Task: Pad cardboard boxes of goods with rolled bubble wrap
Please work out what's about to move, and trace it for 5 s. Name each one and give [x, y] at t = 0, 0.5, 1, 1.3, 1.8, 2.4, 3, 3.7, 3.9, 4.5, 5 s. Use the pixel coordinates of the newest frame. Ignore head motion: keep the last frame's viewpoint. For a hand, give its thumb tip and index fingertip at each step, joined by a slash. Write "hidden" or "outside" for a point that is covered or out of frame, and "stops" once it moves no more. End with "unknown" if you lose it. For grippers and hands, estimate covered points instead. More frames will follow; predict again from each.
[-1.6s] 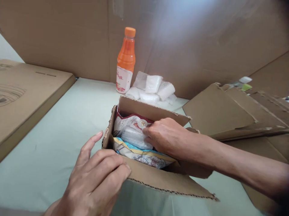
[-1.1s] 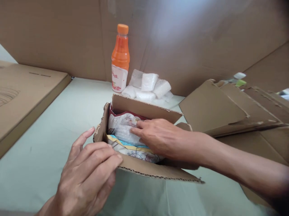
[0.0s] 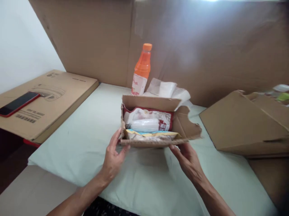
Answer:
cardboard box of snack bags: [154, 125] [119, 111] [130, 102] [80, 93] [53, 76] [71, 67] [92, 73] stops
rolled bubble wrap: [144, 125] [121, 116] [131, 104] [87, 97] [46, 72] [67, 62] hidden hidden hidden hidden hidden
cardboard box with white carton: [239, 125] [239, 125] [239, 125] [239, 125] [239, 125] [239, 125] [239, 125] [214, 132] [159, 135] [152, 108] [149, 106]
left hand: [126, 142]/[121, 130] [106, 139]/[101, 130] [117, 125]/[111, 114] [84, 120]/[78, 113] [66, 101]/[51, 93] [79, 88]/[67, 80] [106, 123]/[107, 118] [129, 145]/[128, 131] [133, 146]/[127, 129] [135, 121]/[130, 115] [133, 119]/[129, 114]
right hand: [169, 141]/[168, 137] [144, 125]/[144, 121] [153, 116]/[154, 111] [113, 99]/[113, 95] [83, 91]/[86, 80] [86, 93]/[86, 81] [143, 118]/[140, 112] [222, 138]/[220, 136] [235, 165]/[227, 154] [172, 133]/[170, 122] [169, 88]/[169, 81]

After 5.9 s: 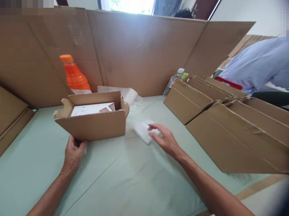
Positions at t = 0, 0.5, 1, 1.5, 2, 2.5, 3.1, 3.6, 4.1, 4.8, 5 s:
cardboard box with white carton: [94, 118] [95, 117] [100, 115] stops
short bubble wrap piece: [144, 131] [133, 143] [133, 145] [132, 159] [112, 176] [110, 171] [110, 175] [110, 173] [108, 185] [123, 100] [124, 101]
left hand: [86, 140]/[80, 139] [83, 138]/[77, 131] [88, 148]/[81, 137] [116, 178]/[124, 170] outside/[105, 195] [99, 199]/[101, 173] [102, 200]/[105, 178] [99, 173]/[99, 160] [98, 185]/[102, 163] [83, 119]/[82, 105] [82, 119]/[81, 106]
right hand: [150, 135]/[147, 128] [124, 132]/[123, 118] [143, 130]/[140, 124] [139, 140]/[135, 133] [131, 181]/[118, 177] [124, 177]/[121, 178] [120, 189]/[111, 187] [113, 167]/[112, 159] [114, 191]/[112, 169] [127, 93]/[126, 92] [127, 99]/[124, 99]

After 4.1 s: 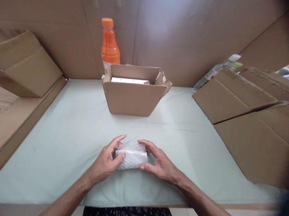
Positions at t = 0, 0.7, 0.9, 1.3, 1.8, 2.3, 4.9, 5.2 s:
cardboard box with white carton: [134, 91] [137, 92] [136, 90] [135, 90] [134, 89] [154, 100] [29, 102] [29, 102]
short bubble wrap piece: [132, 156] [162, 80] [160, 83] [153, 85] [155, 82] [175, 91] hidden hidden
left hand: [124, 153]/[126, 137] [120, 93]/[123, 77] [119, 92]/[122, 77] [119, 93]/[122, 78] [110, 99]/[97, 78] [130, 118]/[124, 107] unknown
right hand: [138, 162]/[137, 144] [169, 73]/[166, 72] [165, 80]/[160, 81] [155, 86]/[153, 88] [180, 82]/[175, 81] [166, 114]/[168, 108] [86, 153]/[82, 146] [102, 181]/[100, 177]

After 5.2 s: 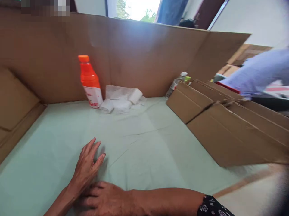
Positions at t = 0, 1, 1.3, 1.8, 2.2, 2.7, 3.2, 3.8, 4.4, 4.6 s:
cardboard box of tissue packs: [235, 135] [162, 145] [127, 143] [127, 137] [117, 111] stops
long bubble wrap strip: [135, 96] [135, 96] [135, 96] [135, 96] [142, 96] [150, 96] [148, 142] [124, 140] [100, 161] [98, 162]
narrow bubble wrap strip: hidden hidden hidden hidden hidden hidden hidden [147, 137] [155, 140] [170, 139]
left hand: [102, 153]/[101, 143] [112, 162]/[107, 143] [94, 179]/[86, 159] [107, 155]/[104, 150] [104, 131]/[101, 130] [103, 132]/[99, 129] [99, 137]/[88, 126] [126, 154]/[118, 142] [71, 192]/[67, 186] [59, 193]/[55, 187]
right hand: [90, 215]/[86, 211] [182, 158]/[181, 159] [179, 139]/[175, 134] [155, 144]/[148, 143] [141, 106]/[140, 106] [154, 95]/[155, 95] [159, 171]/[153, 162] [131, 161]/[120, 156] [170, 147]/[167, 145] [185, 144]/[183, 143]

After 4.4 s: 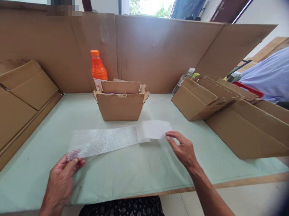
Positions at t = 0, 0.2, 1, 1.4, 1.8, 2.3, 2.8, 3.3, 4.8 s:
long bubble wrap strip: [104, 142] [103, 142] [119, 139] [120, 138] [117, 140] [115, 139] [103, 139] [104, 139] [113, 143]
narrow bubble wrap strip: [154, 130] [170, 132] [150, 125] [167, 127] [176, 130] stops
left hand: [81, 158]/[78, 155] [72, 158]/[69, 155] [83, 140]/[79, 133] [101, 140]/[104, 137] [110, 140]/[115, 138] [111, 147]/[116, 144] [105, 137]/[107, 133] [90, 137]/[90, 127] [95, 143]/[93, 145]
right hand: [168, 137]/[165, 136] [184, 137]/[182, 137] [148, 133]/[145, 126] [166, 127]/[164, 124] [132, 144]/[126, 140] [148, 136]/[151, 139] [112, 149]/[109, 136] [116, 143]/[112, 141] [128, 140]/[127, 130]

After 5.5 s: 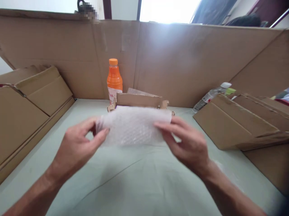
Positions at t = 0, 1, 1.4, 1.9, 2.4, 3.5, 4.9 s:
cardboard box of tissue packs: [139, 102] [139, 102] [142, 115] [129, 127] [57, 105] [91, 107] [91, 107]
long bubble wrap strip: [134, 127] [140, 111] [139, 110] [130, 119] [71, 98] hidden hidden
cardboard box with red goods: [230, 123] [230, 123] [230, 123] [230, 123] [230, 123] [230, 123] [193, 128]
left hand: [107, 129]/[106, 129] [131, 106]/[131, 110] [114, 124]/[109, 113] [109, 144]/[105, 131] [76, 132]/[65, 124] unknown
right hand: [163, 129]/[150, 126] [154, 108]/[150, 112] [160, 128]/[161, 119] [152, 134]/[153, 130] [85, 126]/[88, 111] [134, 168]/[134, 156] [204, 132]/[205, 132]

